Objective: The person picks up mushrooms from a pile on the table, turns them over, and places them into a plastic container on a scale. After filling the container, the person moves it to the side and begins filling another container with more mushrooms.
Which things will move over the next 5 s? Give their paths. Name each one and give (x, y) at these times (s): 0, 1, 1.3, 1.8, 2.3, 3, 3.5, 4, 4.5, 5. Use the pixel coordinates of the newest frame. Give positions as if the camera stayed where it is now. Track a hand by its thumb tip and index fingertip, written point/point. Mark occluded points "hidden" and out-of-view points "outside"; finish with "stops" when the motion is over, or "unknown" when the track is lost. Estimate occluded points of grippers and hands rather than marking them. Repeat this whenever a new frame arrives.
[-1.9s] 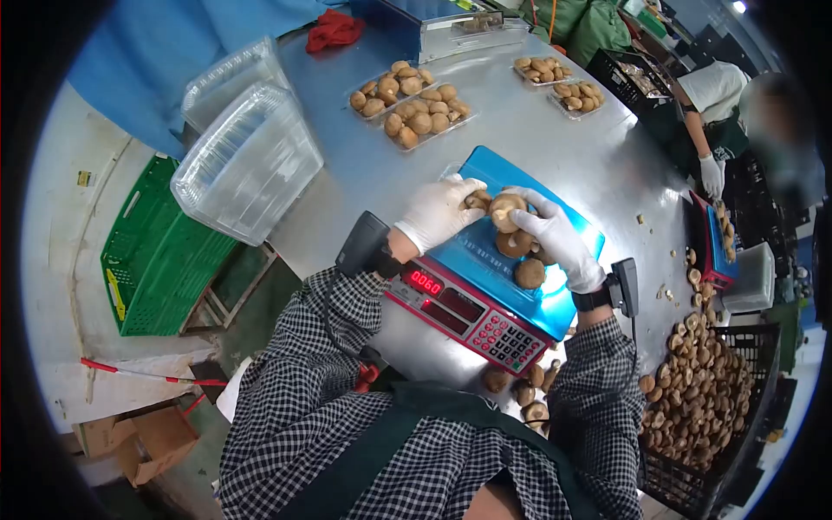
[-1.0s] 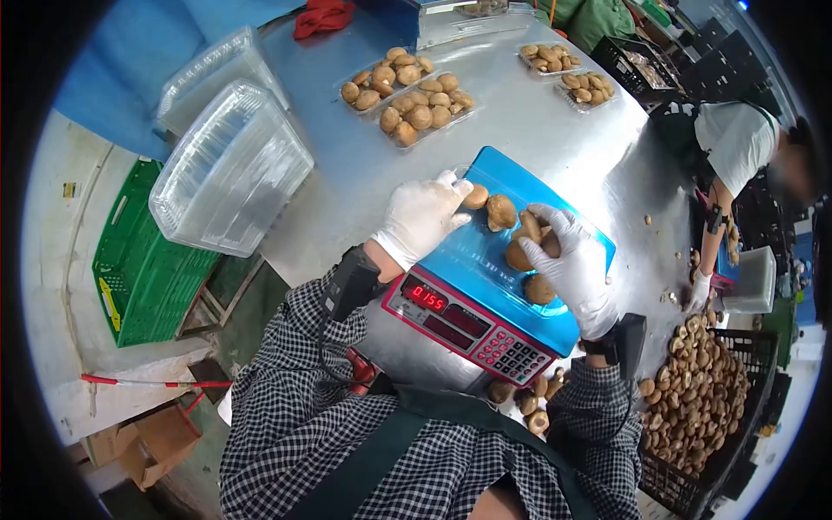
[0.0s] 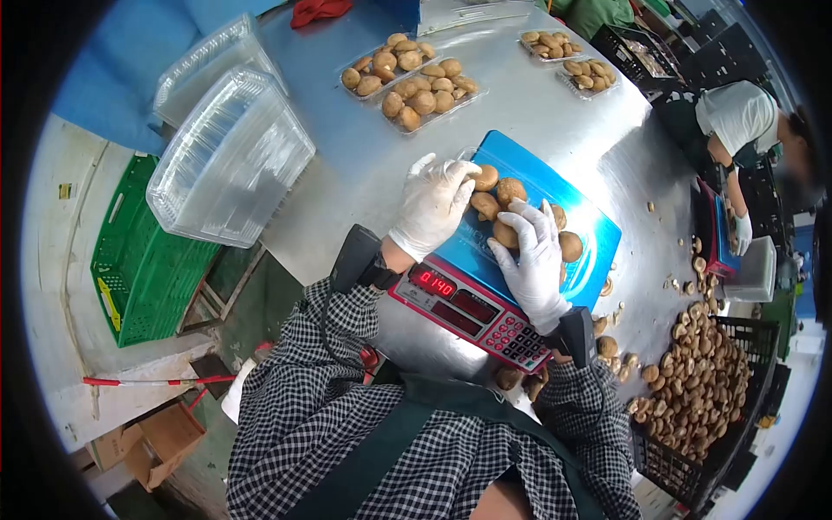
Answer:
large brown mushroom: hidden (651, 373) (651, 373) (651, 373) (660, 376) (668, 373) (518, 278) (481, 240) (481, 243) (510, 339)
round brown mushroom: hidden (660, 384) (660, 384) (675, 393) (642, 429) (650, 401) (605, 361) (540, 262) stops
left hand: (472, 184)/(476, 173) (485, 186)/(486, 154) (622, 306)/(638, 283) (654, 388)/(661, 377) (663, 382)/(658, 371) (675, 366)/(670, 366) (525, 298)/(519, 257) (476, 260)/(485, 218) (481, 263)/(487, 221) (505, 360)/(512, 309)
right hand: (490, 244)/(503, 215) (643, 343)/(654, 336) (650, 394)/(658, 392) (671, 392)/(681, 388) (653, 422)/(649, 411) (658, 406)/(652, 386) (592, 381)/(610, 341) (529, 283)/(555, 239) (530, 281)/(550, 243) (525, 369)/(548, 315)

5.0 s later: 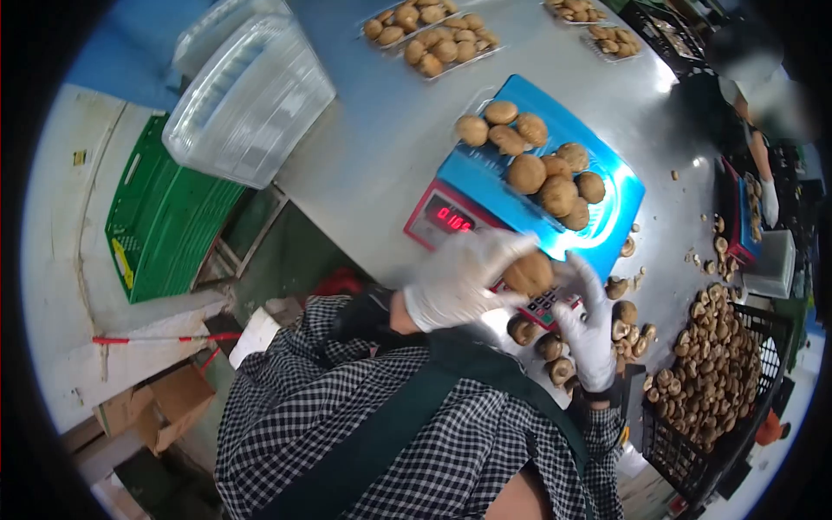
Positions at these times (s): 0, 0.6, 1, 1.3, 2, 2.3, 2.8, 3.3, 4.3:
large brown mushroom: (529, 274) (578, 306) (584, 143) (563, 138) (564, 136) (564, 136) (566, 139) (563, 141) (559, 141)
left hand: (523, 301)/(533, 242) (533, 206)/(547, 171) (539, 173)/(542, 124) (538, 174)/(537, 120) (512, 131)/(505, 88) (439, 123)/(430, 89) (561, 147)/(577, 106) (556, 151)/(577, 123) (568, 157)/(544, 119)
right hand: (545, 311)/(570, 255) (577, 311)/(586, 284) (588, 145)/(591, 131) (570, 135)/(569, 122) (632, 187)/(629, 172) (642, 245)/(638, 233) (605, 223)/(608, 219) (606, 213)/(613, 210) (603, 216)/(611, 209)

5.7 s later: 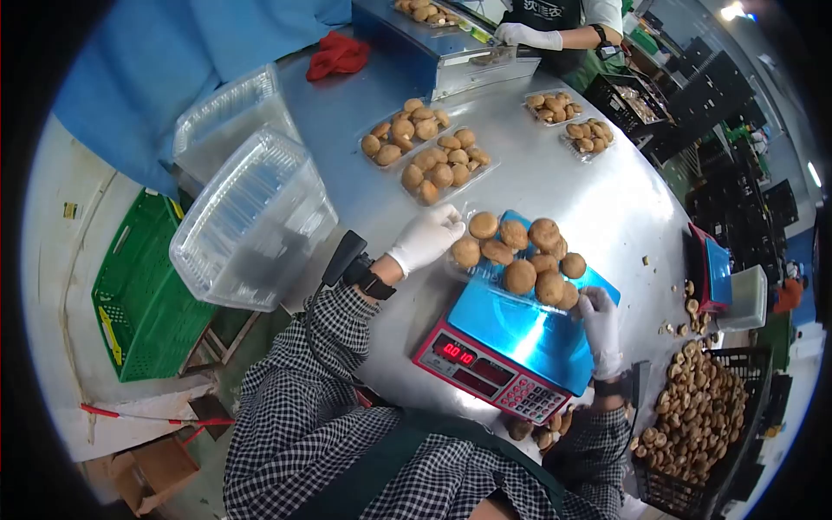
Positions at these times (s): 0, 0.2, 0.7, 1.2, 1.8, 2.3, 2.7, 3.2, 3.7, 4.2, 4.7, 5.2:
clear plastic tray of mushrooms: (517, 259) (525, 210) (535, 186) (527, 188) (485, 180) (462, 191) (472, 198) stops
large brown mushroom: (545, 234) (548, 185) (548, 165) (541, 168) (492, 157) (461, 167) (463, 164) (466, 177) (464, 175) (467, 179) (470, 180) (483, 180)
round brown mushroom: (550, 287) (559, 238) (565, 202) (557, 203) (516, 189) (492, 190) stops
left hand: (464, 227)/(459, 229) (468, 183)/(463, 186) (491, 174)/(485, 177) (485, 177)/(480, 179) (440, 180)/(435, 184) (412, 204)/(399, 207) (466, 173)/(457, 154) (465, 187)/(463, 170) (466, 187)/(464, 163) (467, 191)/(469, 168) (467, 192)/(472, 172) (443, 206)/(448, 185)
right hand: (581, 296)/(579, 292) (589, 242)/(585, 239) (587, 203)/(584, 202) (577, 204)/(574, 203) (536, 185)/(534, 184) (515, 181)/(513, 174) (507, 191)/(505, 176) (507, 192)/(503, 177) (511, 187)/(508, 175) (484, 183)/(475, 167) (486, 177)/(483, 167) (625, 309)/(622, 298)

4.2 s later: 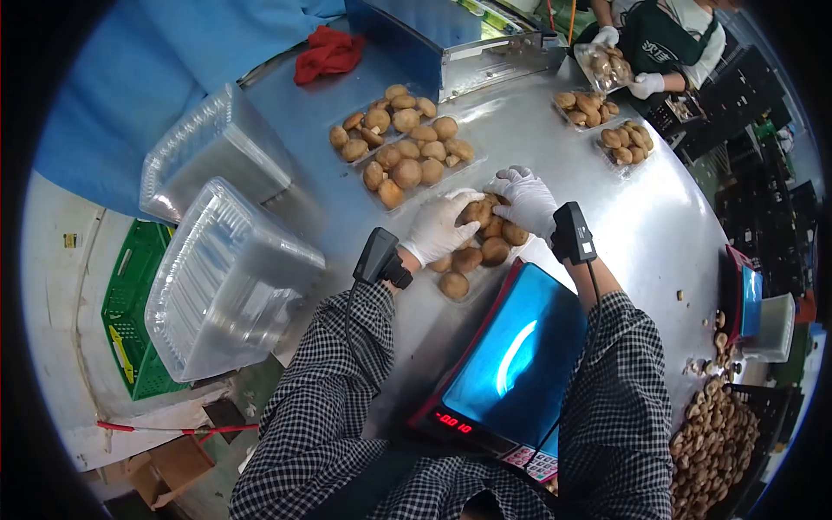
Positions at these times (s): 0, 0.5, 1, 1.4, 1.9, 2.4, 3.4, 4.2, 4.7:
large brown mushroom: (476, 213) (480, 214) (490, 236) hidden hidden hidden hidden hidden hidden
heap of loose mushrooms: (585, 465) (585, 465) (585, 465) (585, 465) (585, 465) (585, 461) outside hidden hidden
handful of loose mushrooms: hidden hidden hidden hidden hidden hidden (622, 477) (622, 477) (620, 455)
left hand: (477, 227)/(480, 196) (477, 227)/(483, 200) (435, 272)/(443, 242) (465, 425)/(484, 403) (487, 494)/(521, 470) (545, 503)/(574, 480) outside (596, 460)/(602, 439) (590, 471)/(599, 445)
right hand: (499, 210)/(488, 189) (502, 203)/(499, 189) (649, 392)/(649, 374) (610, 506)/(612, 499) (610, 512)/(618, 507) (638, 480)/(650, 466) outside (637, 456)/(647, 441) (626, 395)/(642, 373)

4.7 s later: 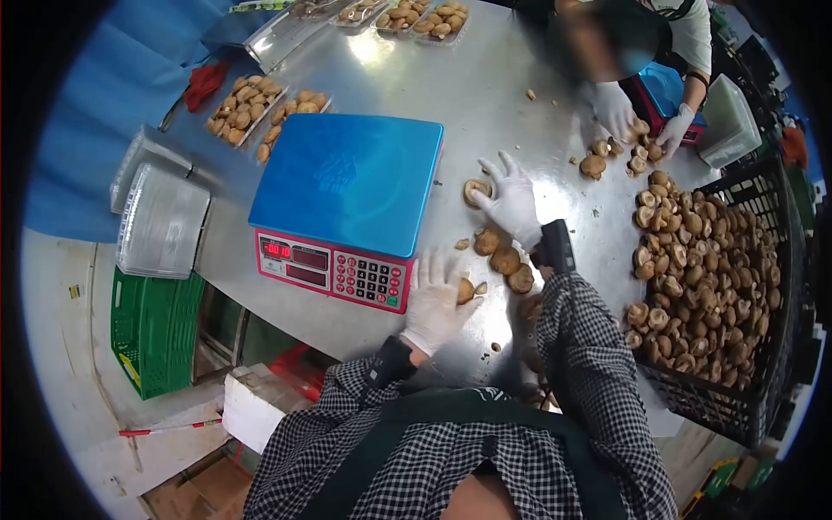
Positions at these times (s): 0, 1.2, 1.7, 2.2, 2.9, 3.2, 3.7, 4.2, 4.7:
handful of loose mushrooms: (499, 260) (532, 323) (549, 376) (558, 433) (530, 406) (560, 435) (564, 447) hidden hidden
left hand: (481, 300)/(464, 256) (507, 242)/(488, 197) (554, 352)/(556, 332) (562, 436)/(588, 421) (526, 384)/(535, 369) (569, 433)/(581, 415) (544, 377)/(576, 347) (537, 441)/(570, 422) (587, 427)/(612, 413)
right hand: (475, 191)/(485, 164) (579, 260)/(576, 250) (559, 344)/(560, 337) (568, 436)/(576, 426) (533, 408)/(536, 398) (550, 449)/(559, 433) (582, 434)/(589, 422) (567, 434)/(579, 421) (631, 442)/(640, 435)

